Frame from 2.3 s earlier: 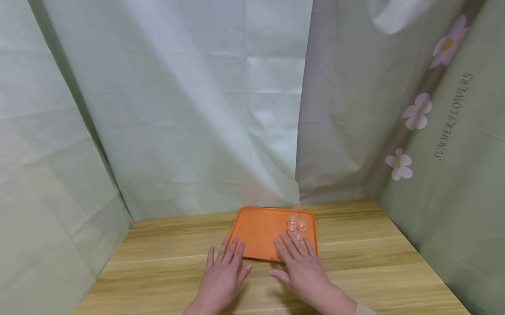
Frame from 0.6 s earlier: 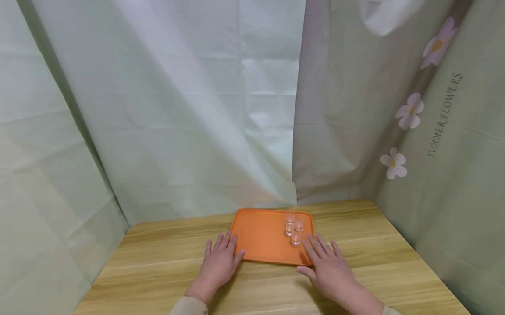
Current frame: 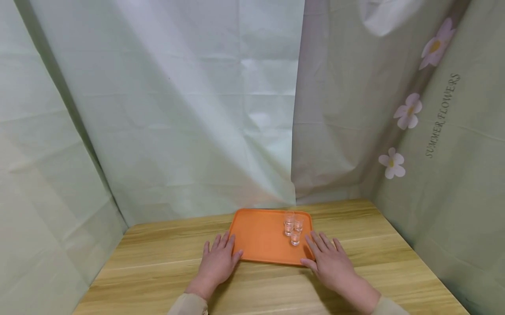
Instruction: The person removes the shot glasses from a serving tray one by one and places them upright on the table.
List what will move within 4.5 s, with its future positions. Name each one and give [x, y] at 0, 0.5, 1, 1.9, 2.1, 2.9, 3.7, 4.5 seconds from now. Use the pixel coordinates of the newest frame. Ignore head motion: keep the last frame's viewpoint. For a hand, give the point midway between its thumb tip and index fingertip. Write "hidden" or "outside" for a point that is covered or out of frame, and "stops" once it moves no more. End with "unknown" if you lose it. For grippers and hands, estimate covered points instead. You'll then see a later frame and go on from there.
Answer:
orange serving tray: [271, 235] [271, 235] [271, 236] [268, 239] [267, 240] [263, 247] [257, 251] [255, 254]
left hand: [229, 245] [229, 245] [229, 247] [227, 256] [227, 257] [221, 266] [213, 274] [211, 277]
right hand: [296, 250] [295, 250] [296, 253] [295, 254] [295, 253] [291, 257] [286, 263] [284, 266]

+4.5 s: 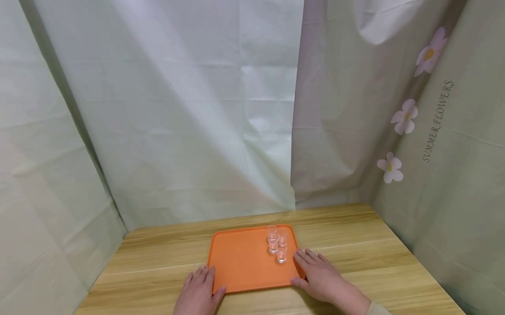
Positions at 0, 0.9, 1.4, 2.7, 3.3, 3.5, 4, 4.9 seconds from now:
clear shot glass: [282, 255] [282, 255] [282, 255] [281, 253] [282, 252] [283, 251] [300, 245] [317, 237]
left hand: [210, 281] [201, 264] [200, 264] [198, 267] stops
right hand: [284, 269] [282, 252] [279, 249] [272, 253] [274, 253] [276, 251] [291, 243] [309, 233]

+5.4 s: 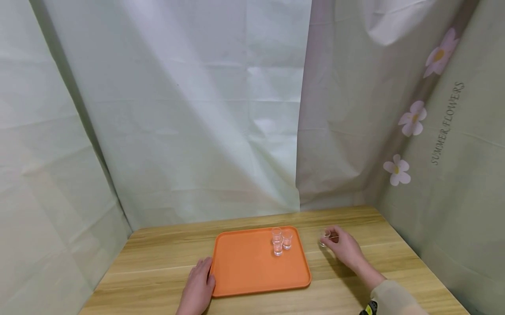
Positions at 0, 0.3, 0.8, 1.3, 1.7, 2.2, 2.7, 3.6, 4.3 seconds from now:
clear shot glass: [287, 241] [287, 241] [287, 241] [287, 241] [287, 241] [287, 240] [288, 239] [292, 241] [319, 232]
right hand: [316, 236] [315, 235] [310, 226] [290, 233] [282, 237] [279, 237] [278, 239] [282, 239] [307, 229]

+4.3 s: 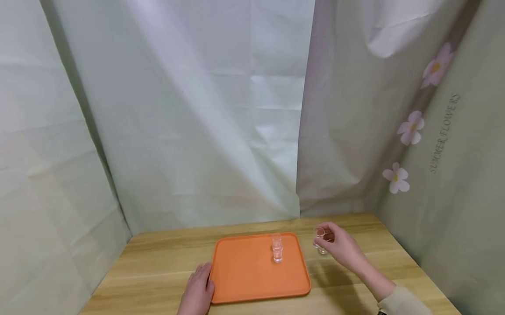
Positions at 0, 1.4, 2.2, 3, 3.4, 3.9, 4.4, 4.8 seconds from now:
clear shot glass: [319, 238] [337, 242] stops
right hand: [307, 235] [328, 240] [328, 234] [302, 229] [283, 239] [272, 248] [268, 249] [268, 251]

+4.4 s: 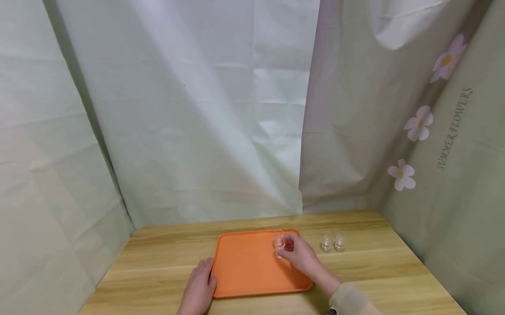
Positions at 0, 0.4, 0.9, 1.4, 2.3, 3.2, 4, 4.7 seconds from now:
clear shot glass: [280, 249] [280, 250] [285, 251] [302, 248] [327, 253] [333, 260] stops
right hand: [271, 247] [271, 249] [276, 248] [293, 247] [317, 251] [325, 257] [320, 243] [284, 241]

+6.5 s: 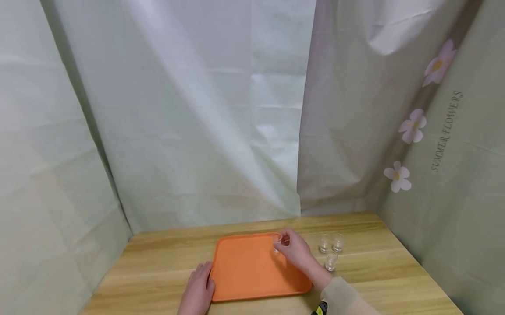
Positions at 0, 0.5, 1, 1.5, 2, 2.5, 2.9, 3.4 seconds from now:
clear shot glass: [279, 244] [288, 242] [304, 241] [326, 240] [343, 244] [353, 254] [351, 259] [349, 260]
right hand: [269, 243] [278, 240] [293, 240] [313, 238] [331, 240] [342, 251] [341, 257] [340, 258]

